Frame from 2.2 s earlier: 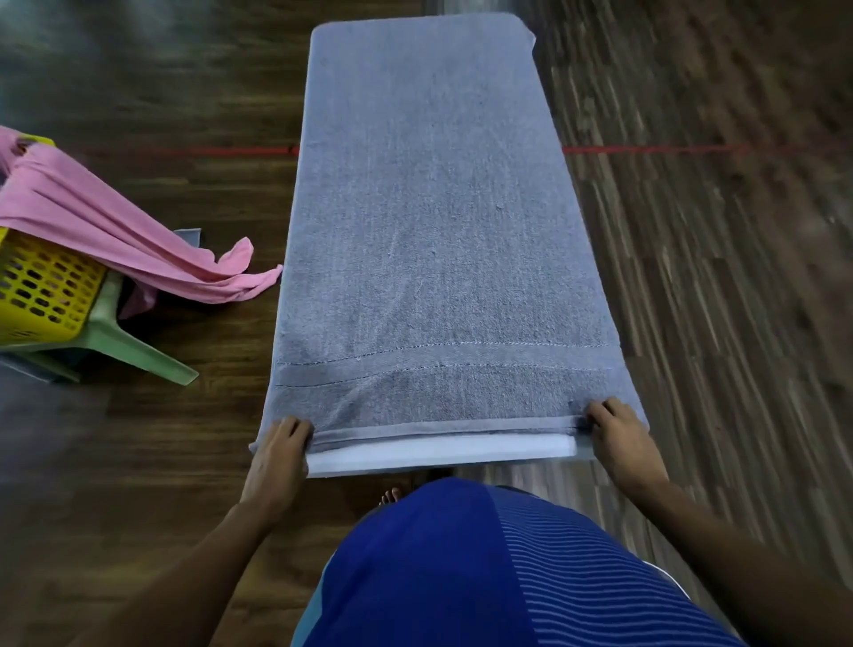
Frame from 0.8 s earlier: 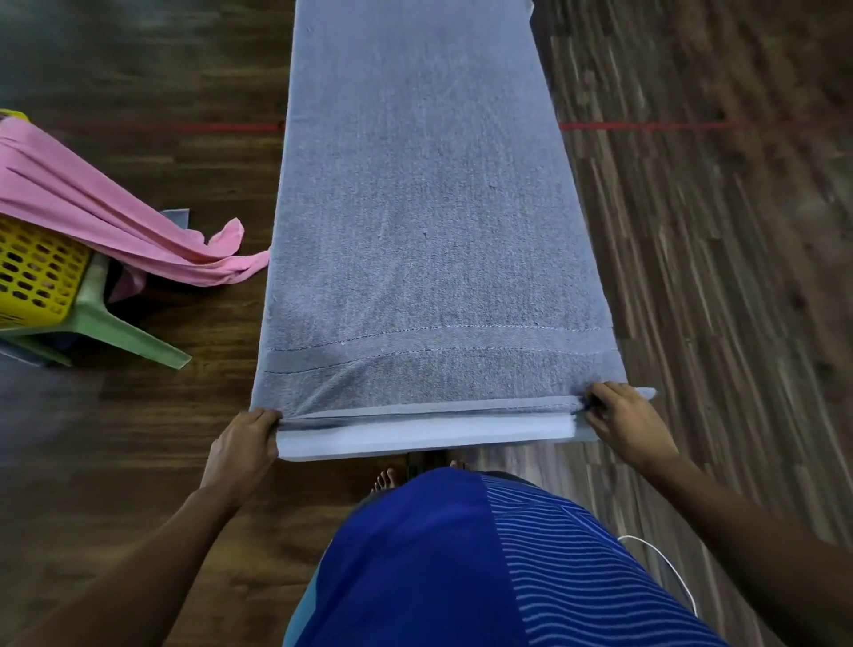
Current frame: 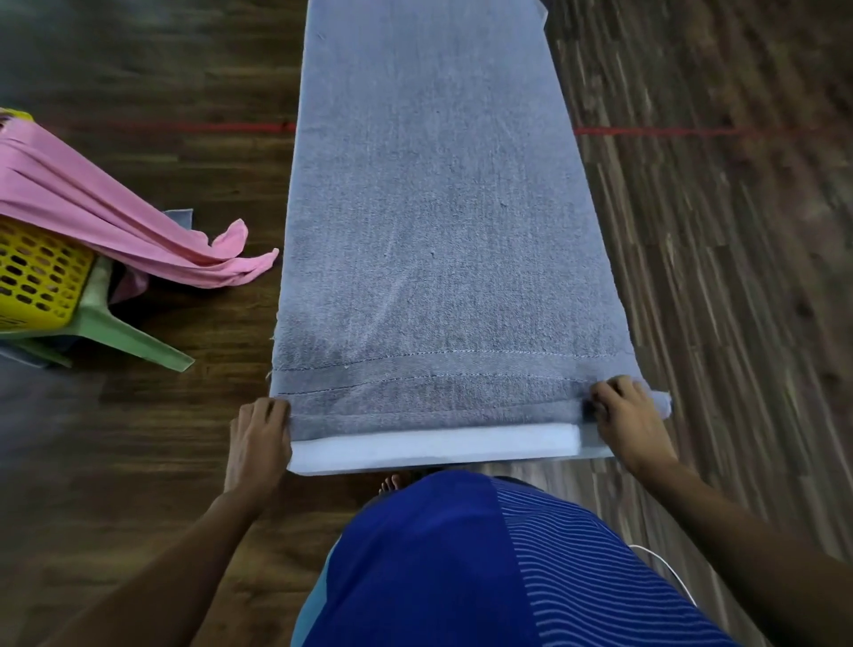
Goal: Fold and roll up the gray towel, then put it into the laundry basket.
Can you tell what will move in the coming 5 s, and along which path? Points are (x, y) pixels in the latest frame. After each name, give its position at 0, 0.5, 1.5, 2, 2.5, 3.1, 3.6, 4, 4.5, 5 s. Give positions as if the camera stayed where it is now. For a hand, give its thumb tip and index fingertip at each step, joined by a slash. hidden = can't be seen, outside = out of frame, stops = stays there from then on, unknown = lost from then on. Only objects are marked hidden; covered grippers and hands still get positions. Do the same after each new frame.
gray towel: (443, 229) (442, 226) (439, 217) (437, 212) (441, 205) (438, 205) (438, 201) (437, 198) (435, 194) (443, 184)
left hand: (281, 430)/(283, 418) (287, 436)/(293, 416) (292, 417)/(293, 419) (288, 425)/(293, 400) (287, 395)/(290, 397) (281, 408)/(287, 385) (283, 374)/(281, 371) (288, 388)/(292, 376) (286, 364)/(287, 360) (292, 372)/(291, 373)
right hand: (605, 415)/(601, 402) (606, 417)/(594, 402) (593, 399)/(590, 400) (601, 415)/(593, 390) (594, 375)/(590, 376) (607, 403)/(606, 377) (614, 366)/(614, 363) (605, 391)/(601, 372) (609, 360)/(602, 352) (597, 353)/(597, 354)

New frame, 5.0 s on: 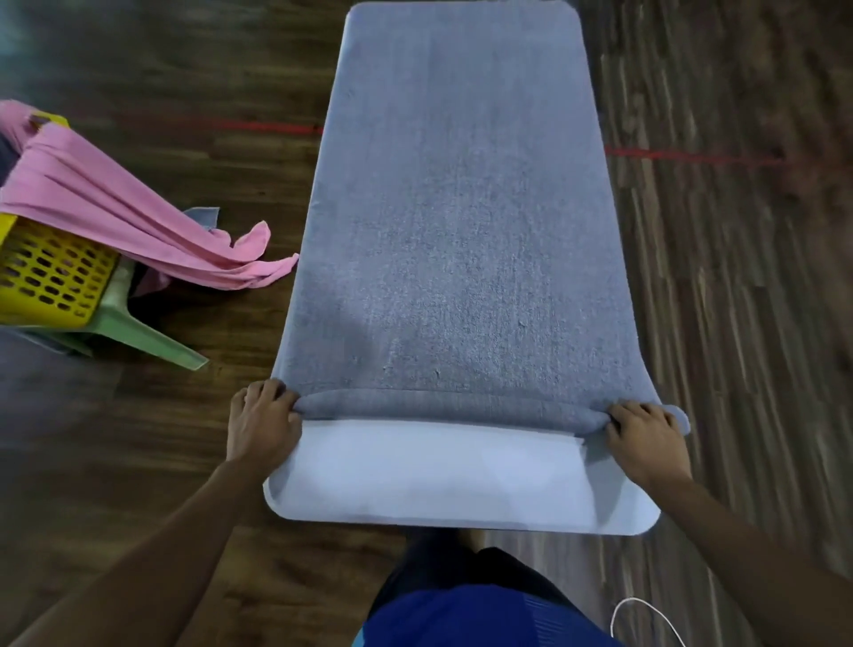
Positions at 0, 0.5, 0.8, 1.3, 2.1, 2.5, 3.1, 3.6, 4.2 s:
left hand: (292, 414)/(291, 412) (282, 415)/(287, 390) (285, 396)/(286, 395) (287, 383)/(286, 371) (275, 363)/(271, 357) (274, 363)/(269, 367) (300, 374)/(303, 376) (298, 391)/(304, 359) (301, 361)/(302, 355)
right hand: (614, 423)/(614, 422) (616, 437)/(616, 417) (608, 418)/(608, 415) (612, 427)/(620, 400) (636, 412)/(644, 390) (639, 410)/(629, 389) (631, 395)/(623, 393) (618, 421)/(615, 390) (620, 402)/(614, 392)

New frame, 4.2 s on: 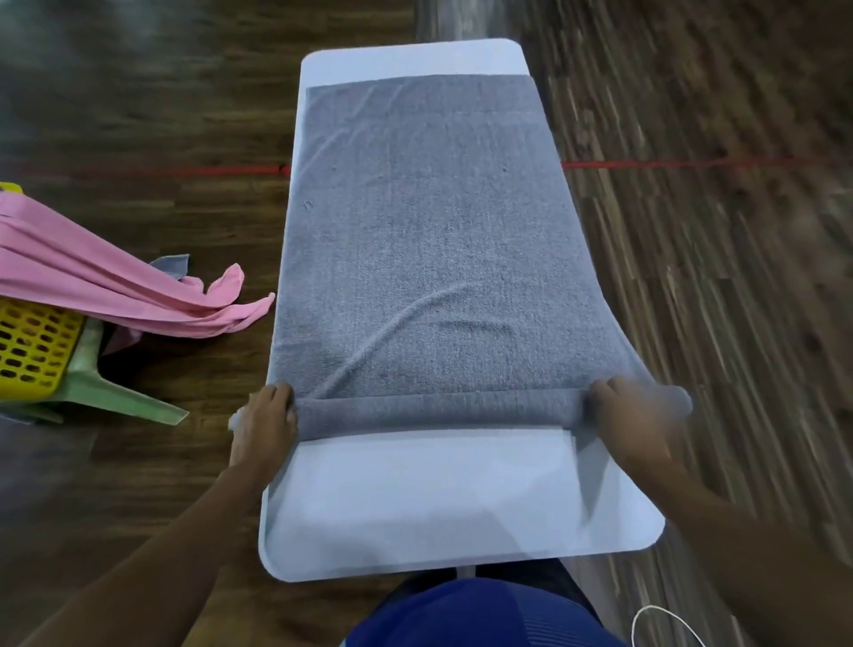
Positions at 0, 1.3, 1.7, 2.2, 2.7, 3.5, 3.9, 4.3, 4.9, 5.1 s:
gray towel: (435, 269) (437, 287) (435, 285) (436, 291) (438, 301) (440, 329) (444, 322) (444, 322) (438, 333) (436, 344)
left hand: (286, 414)/(287, 408) (324, 416)/(317, 421) (339, 432)/(335, 408) (325, 392)/(321, 380) (341, 403)/(334, 408) (344, 411)/(343, 399) (333, 429)/(339, 387) (347, 410)/(349, 371) (329, 435)/(323, 392) (329, 450)/(322, 405)
right hand: (610, 417)/(603, 408) (567, 404)/(574, 391) (563, 426)/(554, 390) (561, 387)/(567, 383) (544, 403)/(541, 387) (541, 406)/(548, 402) (540, 434)/(539, 402) (518, 424)/(531, 384) (499, 412)/(507, 376) (497, 422)/(505, 382)

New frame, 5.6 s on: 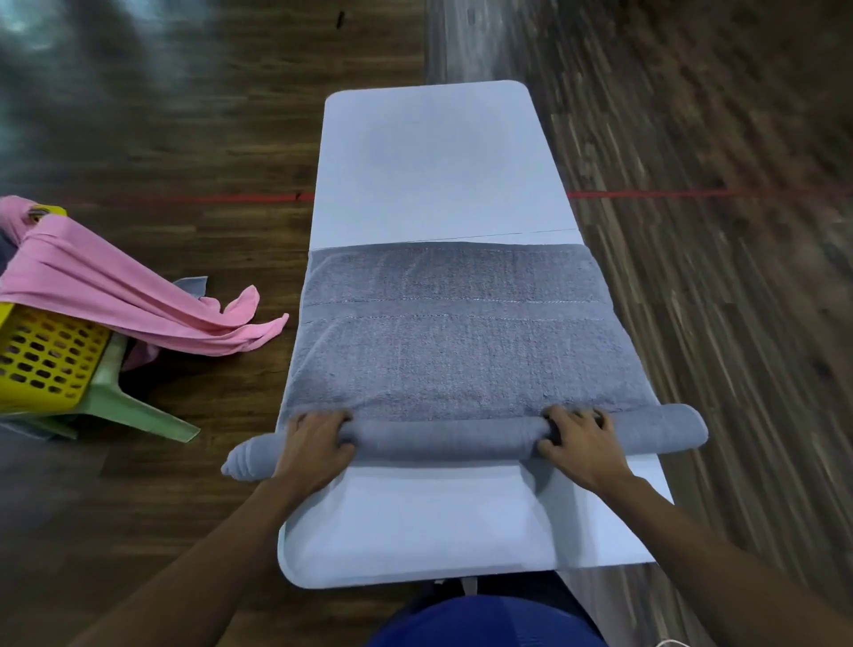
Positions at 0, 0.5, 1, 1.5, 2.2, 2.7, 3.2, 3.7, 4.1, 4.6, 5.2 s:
gray towel: (457, 371) (458, 352) (460, 382) (462, 382) (460, 390) (459, 396) (461, 372) (465, 383) (470, 387) (489, 395) (296, 449)
left hand: (347, 444)/(346, 428) (357, 428)/(358, 406) (385, 440)/(373, 410) (375, 407)/(364, 392) (359, 383)/(354, 378) (366, 403)/(366, 394) (349, 385)/(343, 354) (465, 380)/(432, 373) (427, 421)/(435, 411) (377, 449)/(364, 419) (173, 509)/(178, 499)
right hand: (541, 443)/(547, 423) (549, 421)/(541, 395) (514, 430)/(531, 404) (535, 400)/(546, 377) (539, 382)/(550, 368) (545, 406)/(542, 388) (570, 386)/(580, 359) (470, 381)/(495, 384) (432, 393)/(509, 350) (476, 398)/(507, 342) (267, 456)/(274, 400)

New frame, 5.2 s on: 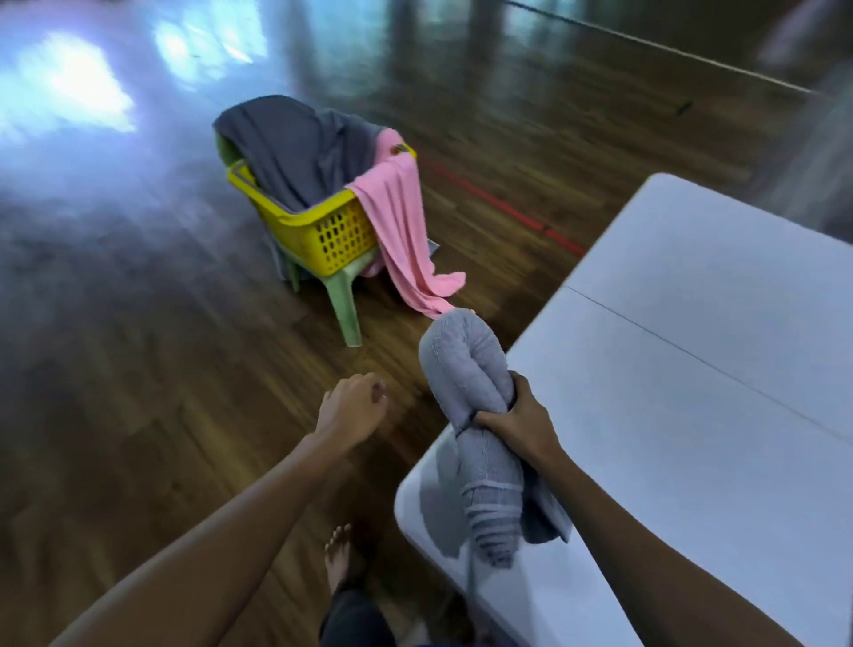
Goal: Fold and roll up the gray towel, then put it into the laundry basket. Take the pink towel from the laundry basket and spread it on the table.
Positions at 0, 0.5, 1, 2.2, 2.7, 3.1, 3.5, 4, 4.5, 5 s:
gray towel: (485, 427) (288, 283) (276, 177) (306, 203) (292, 192) (298, 214) (264, 168) stops
left hand: (383, 395)/(386, 391) (223, 269)/(233, 269) (228, 182)/(236, 184) (258, 181)/(259, 191) (257, 182)/(259, 191) (258, 184)/(262, 193) (240, 158)/(247, 160) (219, 137)/(227, 138) (216, 107)/(220, 119) (219, 122)/(230, 122)
right hand: (468, 414)/(492, 378) (284, 278)/(319, 256) (277, 175)/(311, 169) (300, 211)/(313, 207) (285, 211)/(299, 192) (296, 233)/(313, 218) (277, 182)/(282, 187) (231, 143)/(237, 147) (227, 142)/(240, 141) (234, 130)/(238, 130)

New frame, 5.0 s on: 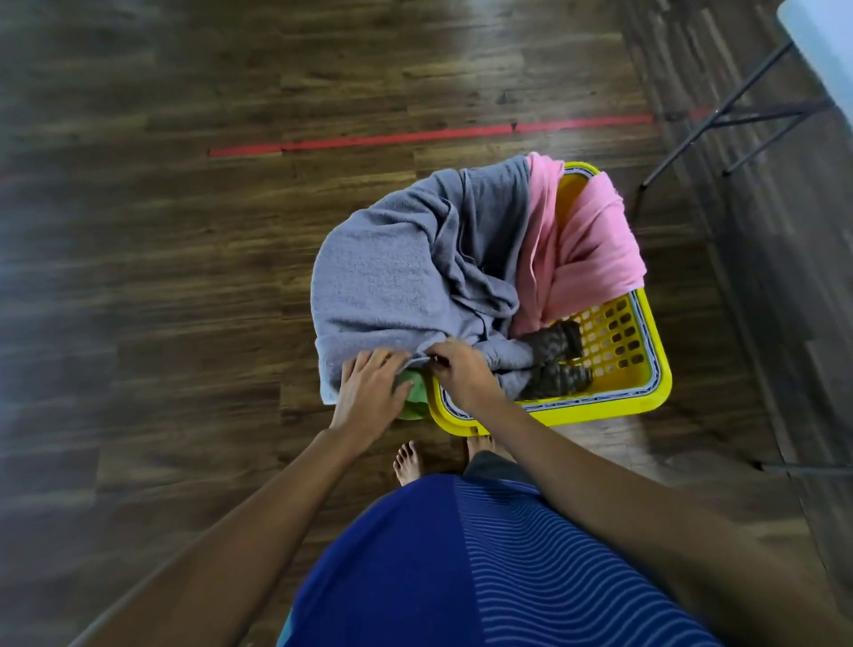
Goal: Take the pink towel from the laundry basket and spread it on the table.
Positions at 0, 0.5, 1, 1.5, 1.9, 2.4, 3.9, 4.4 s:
gray towel with white tag: (420, 269) (420, 267) (418, 260) (420, 264) (422, 270) (419, 285) (406, 290) (408, 280)
left hand: (409, 380)/(408, 359) (383, 331)/(388, 322) (386, 340)/(390, 314) (418, 280)/(418, 269) (389, 255)/(396, 259) (405, 243)/(420, 235) (445, 165)/(458, 180) (396, 131)/(419, 145)
right hand: (430, 365)/(424, 358) (432, 369)/(445, 355) (451, 341)/(452, 343) (428, 279)/(434, 285) (420, 269)/(426, 278) (429, 242)/(435, 260) (445, 180)/(461, 177) (452, 143)/(460, 164)

